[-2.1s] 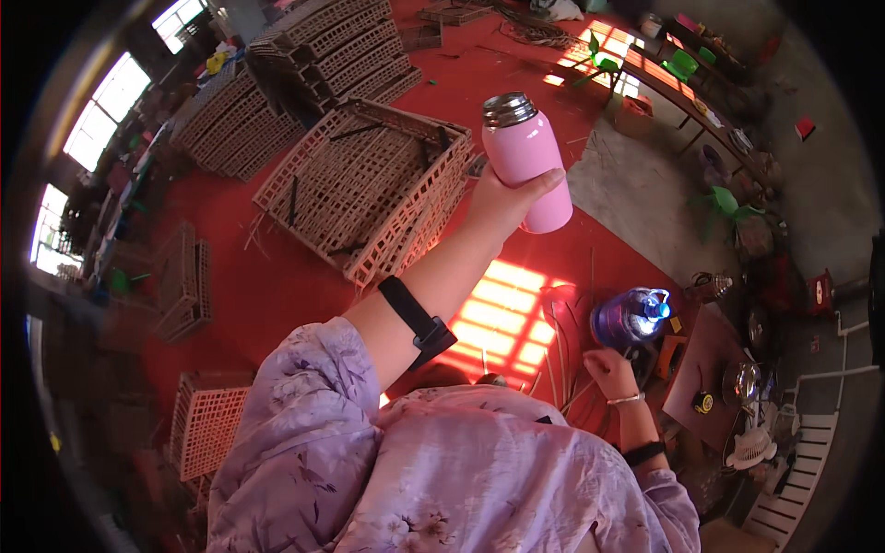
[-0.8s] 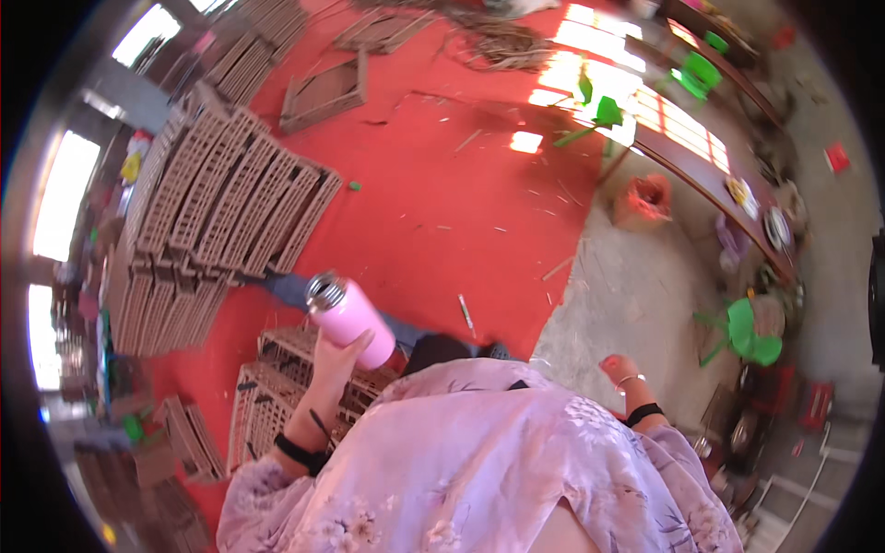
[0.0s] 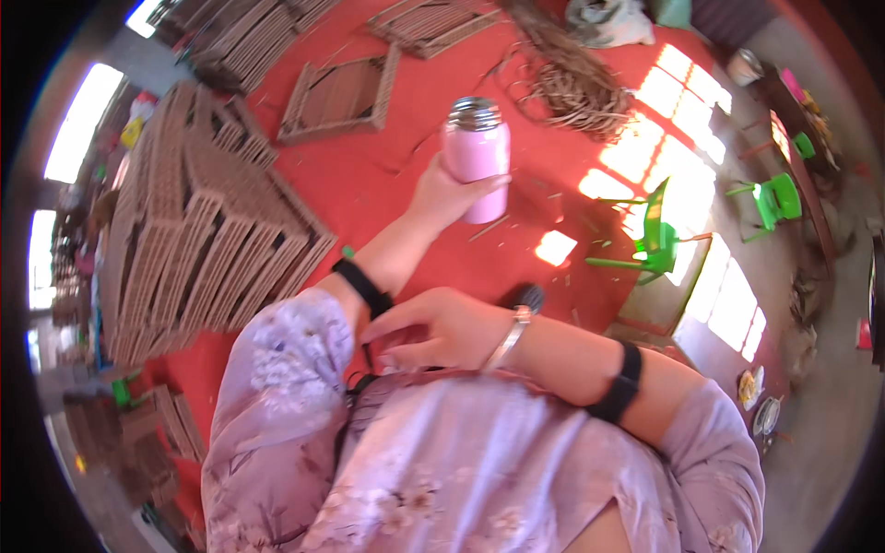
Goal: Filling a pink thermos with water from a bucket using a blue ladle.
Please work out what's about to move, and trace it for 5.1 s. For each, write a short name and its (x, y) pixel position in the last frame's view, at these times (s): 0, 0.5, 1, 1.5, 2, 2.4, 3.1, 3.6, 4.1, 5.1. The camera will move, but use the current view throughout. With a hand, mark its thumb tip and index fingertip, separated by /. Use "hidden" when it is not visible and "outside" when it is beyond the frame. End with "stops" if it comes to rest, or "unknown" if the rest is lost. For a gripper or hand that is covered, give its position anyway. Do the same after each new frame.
pink thermos: (476, 159) (562, 33) outside (691, 29) (723, 33) (771, 46) (752, 37) (751, 27) (756, 33) (755, 43)
wide metal basin: (748, 62) (748, 62) (748, 62) (748, 62) (748, 62) (748, 62) (748, 62) (748, 62) (748, 62) (768, 85)
left hand: (503, 182)/(483, 159) (581, 41)/(559, 33) (648, 6)/(636, 0) (696, 35)/(686, 27) (728, 40)/(722, 33) (775, 50)/(770, 47) (757, 41)/(751, 37) (754, 30)/(751, 28) (759, 35)/(756, 34) (756, 42)/(755, 45)
right hand: (392, 360)/(373, 345) (511, 77)/(496, 78) outside outside (765, 106)/(762, 110) (750, 97)/(746, 99) (761, 71)/(759, 72) (767, 70)/(766, 71) (763, 75)/(763, 79) (764, 85)/(762, 86)

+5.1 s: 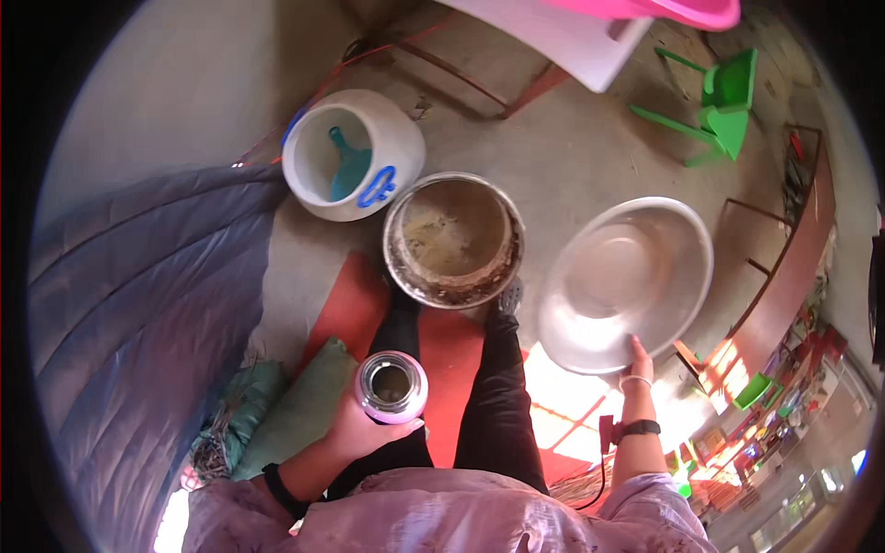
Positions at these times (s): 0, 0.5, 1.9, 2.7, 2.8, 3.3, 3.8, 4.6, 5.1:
pink thermos: (391, 390) (483, 404) (381, 397) (260, 360) (261, 361) (260, 358) (265, 360) (270, 323) (292, 370)
wide metal basin: (625, 283) (741, 367) (746, 407) hidden hidden hidden hidden hidden hidden
blue plastic ladle: (348, 167) (348, 167) (348, 167) (369, 188) (372, 191) (376, 177) (350, 160) (339, 162) (288, 289)
left hand: (417, 424)/(396, 372) (499, 442)/(491, 389) (413, 436)/(372, 369) (276, 381)/(264, 340) (279, 381)/(266, 339) (277, 376)/(265, 338) (284, 383)/(268, 339) (294, 344)/(261, 304) (344, 413)/(257, 333)
right hand: (630, 332)/(626, 334) (697, 405)/(692, 398) (499, 257)/(494, 231) (362, 162)/(360, 159) (358, 162)/(354, 158) (374, 149)/(374, 146) (360, 179)/(365, 176) (362, 192)/(377, 203) (498, 531)/(533, 476)

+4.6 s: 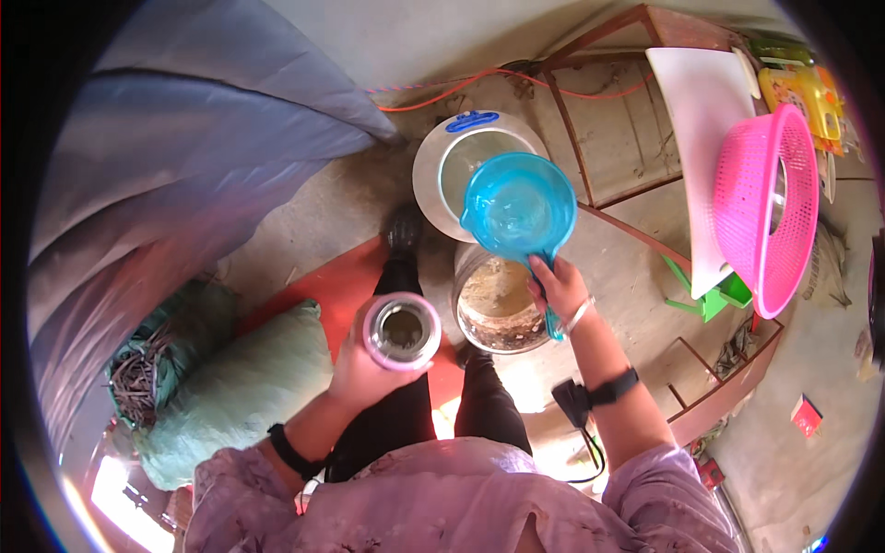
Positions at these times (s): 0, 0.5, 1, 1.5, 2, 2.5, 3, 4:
pink thermos: (400, 332) (543, 431) (618, 470) (627, 487) (628, 494) (621, 496) (626, 508) (279, 441)
blue plastic ladle: (521, 213) (713, 478) outside outside outside outside outside (484, 233)
left hand: (425, 365)/(397, 307) (549, 458)/(539, 403) (597, 488)/(618, 453) (604, 504)/(629, 471) (605, 514)/(629, 476) (600, 514)/(621, 477) (609, 525)/(632, 495) (379, 495)/(259, 400)
right hand: (531, 258)/(533, 271) (665, 501)/(670, 484) outside/(688, 545) outside/(688, 548) outside/(688, 551) outside outside (552, 244)/(542, 241)

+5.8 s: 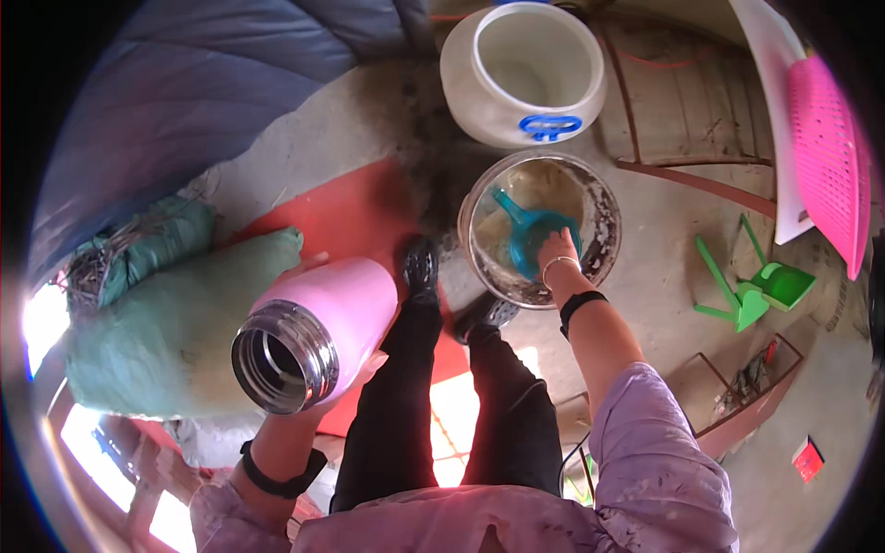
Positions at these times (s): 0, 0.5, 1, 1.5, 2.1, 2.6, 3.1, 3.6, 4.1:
pink thermos: (318, 329) (344, 353) (371, 426) (473, 491) (485, 359) (486, 354) (498, 365) (503, 365) (495, 368)
blue plastic ladle: (536, 238) (538, 235) (559, 285) (586, 358) (543, 297) (555, 296) (568, 306) (554, 310) (560, 302)
left hand: (377, 352)/(326, 265) (412, 365)/(362, 280) (436, 449)/(375, 359) (477, 516)/(463, 444) (471, 404)/(449, 338) (479, 406)/(442, 341) (483, 410)/(467, 332) (492, 416)/(460, 351) (489, 418)/(449, 351)
right hand: (544, 265)/(545, 256) (511, 267)/(526, 259) (561, 280)/(566, 281) (631, 338)/(605, 346) (576, 284)/(553, 289) (582, 287)/(561, 290) (598, 299)/(578, 300) (588, 293)/(568, 295) (605, 289)/(580, 291)

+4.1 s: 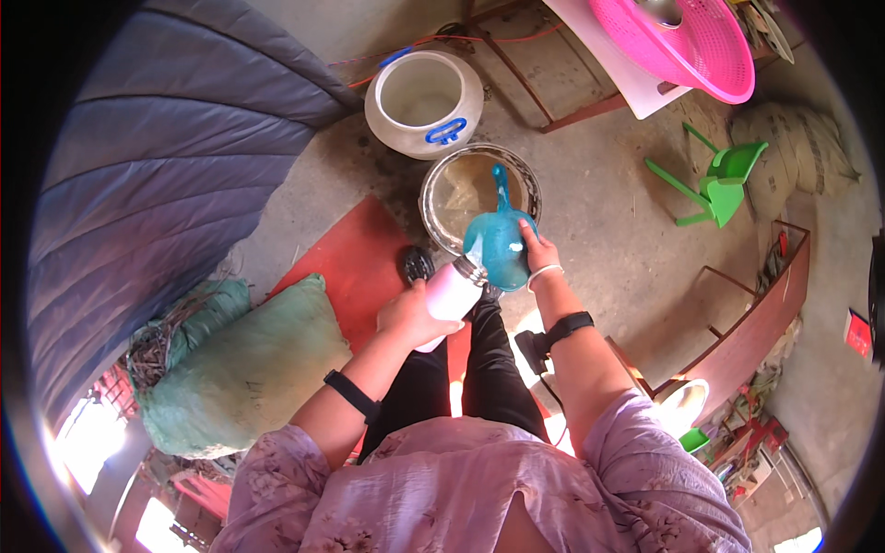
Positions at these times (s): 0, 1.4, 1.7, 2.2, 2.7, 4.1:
pink thermos: (452, 293) (464, 311) (463, 305) (469, 304) (462, 306) (537, 383)
blue plastic ladle: (499, 243) (498, 240) (506, 243) (524, 249) (518, 247) (677, 354)
left hand: (457, 327)/(421, 292) (471, 344)/(433, 304) (469, 338)/(433, 302) (462, 340)/(440, 293) (458, 345)/(435, 298) (518, 443)/(534, 345)
right hand: (522, 219)/(515, 231) (541, 219)/(520, 225) (547, 224)/(526, 227) (565, 225)/(540, 230) (553, 227)/(538, 233) (699, 331)/(680, 322)

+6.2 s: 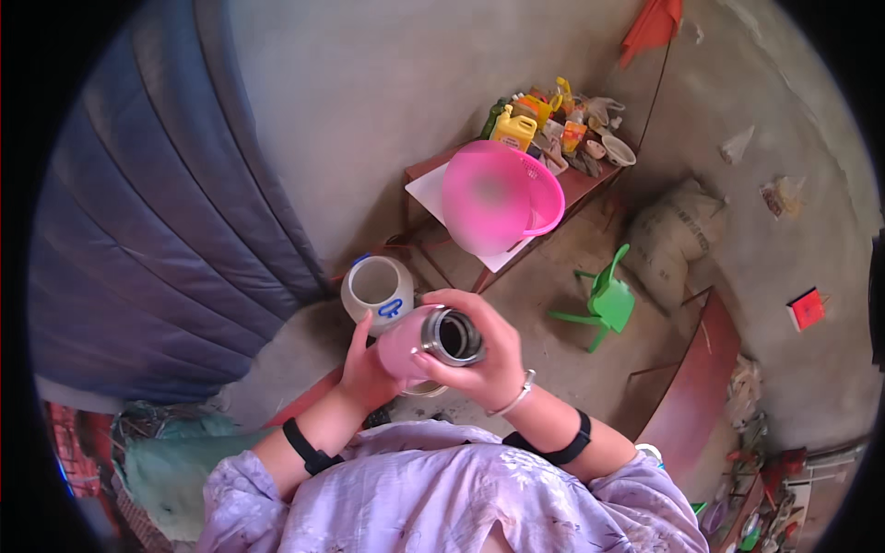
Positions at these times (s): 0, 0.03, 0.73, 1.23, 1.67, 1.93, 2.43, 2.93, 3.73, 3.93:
pink thermos: (426, 343) (419, 343) (400, 333) (386, 323) (371, 290) (364, 293) (350, 294) (347, 297) (366, 296) (393, 307)
left hand: (374, 315)/(421, 314) (367, 313)/(421, 314) (363, 296)/(380, 296) (339, 291)/(352, 289) (317, 267)/(332, 264) (302, 266)/(321, 264) (292, 273)/(310, 271) (302, 278)/(320, 277) (358, 281)/(347, 261) (394, 305)/(391, 279)
right hand: (426, 358)/(448, 302) (413, 356)/(431, 303) (409, 275)/(384, 203) (418, 218)/(409, 201) (415, 208)/(401, 194) (393, 199)/(382, 186) (396, 209)/(364, 179) (370, 201)/(358, 194) (413, 257)/(410, 243) (442, 267)/(441, 254)

